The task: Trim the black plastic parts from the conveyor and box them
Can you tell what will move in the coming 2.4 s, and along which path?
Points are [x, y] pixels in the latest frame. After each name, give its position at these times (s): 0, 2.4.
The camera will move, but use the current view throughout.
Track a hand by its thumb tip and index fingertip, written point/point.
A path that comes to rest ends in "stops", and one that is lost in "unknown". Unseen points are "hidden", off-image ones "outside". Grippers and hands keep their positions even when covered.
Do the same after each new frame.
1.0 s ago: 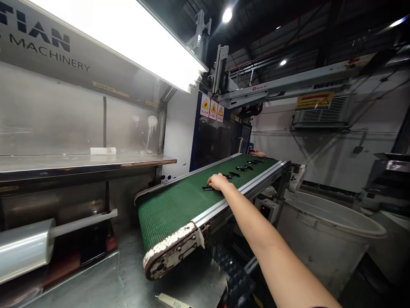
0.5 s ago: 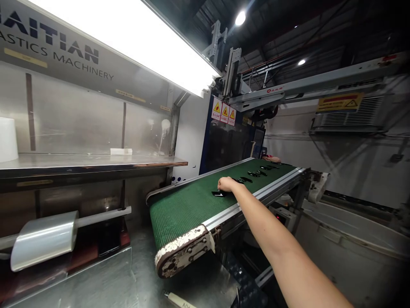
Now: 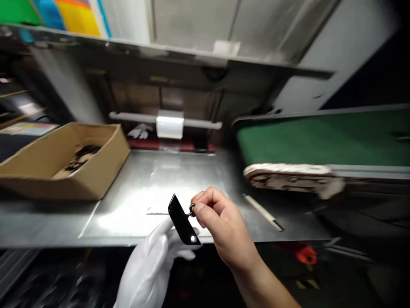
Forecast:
black plastic part: [183, 221] [52, 279]
left hand: [155, 232]/[178, 221] outside/[50, 268]
right hand: [197, 202]/[200, 209] [36, 303]/[68, 296]

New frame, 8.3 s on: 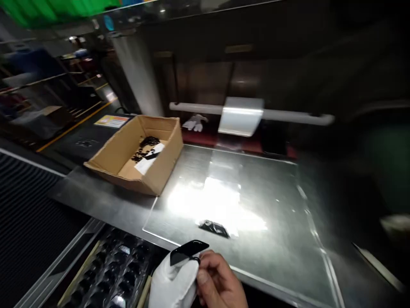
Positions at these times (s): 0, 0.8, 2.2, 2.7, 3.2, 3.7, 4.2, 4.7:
black plastic part: [189, 252] outside hidden [155, 263] outside outside outside outside
cream utility knife: [381, 268] [381, 268] [381, 268] [381, 268] [381, 268] [381, 268] [381, 268] [376, 280]
left hand: [189, 250]/[192, 247] outside unknown
right hand: [205, 276]/[199, 271] outside [165, 203]/[166, 206] [183, 263]/[176, 256] outside outside outside [400, 298]/[378, 279]

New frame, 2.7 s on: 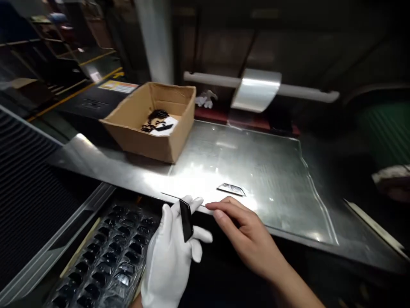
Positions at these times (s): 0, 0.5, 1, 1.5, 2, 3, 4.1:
black plastic part: [186, 220] [248, 256] [247, 257] [270, 270] [274, 265] [269, 284] [277, 294]
cream utility knife: [377, 228] [377, 228] [377, 228] [377, 228] [364, 225] [264, 277] [267, 295]
left hand: [175, 204]/[191, 203] [237, 234]/[250, 254] [247, 250]/[253, 258] unknown
right hand: [216, 215]/[206, 212] [268, 271]/[257, 258] [258, 284]/[255, 287] [288, 303]/[284, 296] [388, 228]/[369, 219] [302, 296]/[277, 270] outside/[279, 286]

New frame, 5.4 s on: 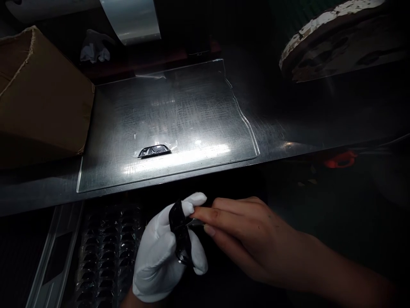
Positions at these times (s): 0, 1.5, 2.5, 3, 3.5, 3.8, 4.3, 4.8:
black plastic part: [181, 233] hidden [177, 240] [182, 236] [182, 237] [185, 236] [157, 216] [146, 210]
cream utility knife: [199, 222] [200, 231] [187, 213] [189, 205] [194, 210] [195, 205] [201, 210] [182, 217]
right hand: [212, 230]/[190, 216] [209, 243]/[191, 232] [201, 216]/[187, 202] [201, 211]/[189, 196] [205, 214]/[193, 200] [204, 209]/[194, 196] [213, 215]/[199, 207] [193, 221]/[189, 220]

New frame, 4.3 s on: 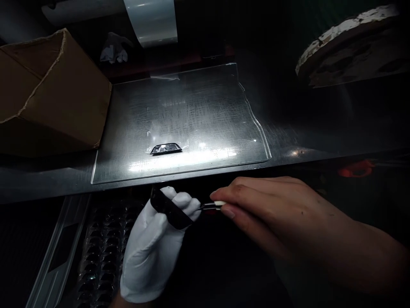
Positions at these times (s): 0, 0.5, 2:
black plastic part: [171, 210] [162, 203] [145, 220]
cream utility knife: [217, 205] [200, 210] [236, 175]
left hand: [166, 209]/[170, 191] [158, 201]/[161, 187] [145, 224]/[146, 202]
right hand: [226, 212]/[212, 204] [208, 216]/[201, 216] [244, 183]/[228, 174]

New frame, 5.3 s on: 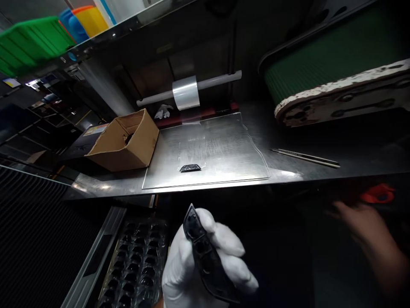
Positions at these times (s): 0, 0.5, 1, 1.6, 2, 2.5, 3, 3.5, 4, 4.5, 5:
black plastic part: [208, 255] [200, 222] [194, 188] [192, 184] [191, 161] [192, 161] [192, 161] [188, 162] [193, 161] stops
cream utility knife: [306, 157] [306, 157] [306, 157] [306, 157] [306, 157] [296, 156] [293, 150] [187, 163] [196, 160] [290, 145] [295, 145]
left hand: [179, 240]/[207, 232] [182, 203]/[197, 195] [193, 188]/[194, 178] [189, 185]/[188, 174] [189, 179]/[189, 165] [177, 175]/[178, 162] unknown
right hand: [329, 193]/[325, 196] [285, 209]/[282, 211] [246, 222]/[240, 218] [199, 174]/[198, 178] [196, 157]/[200, 159] [265, 149]/[267, 148] [277, 147]/[276, 146] [194, 158]/[187, 160] [206, 158]/[199, 160] [296, 148]/[290, 144] [208, 159]/[201, 159]

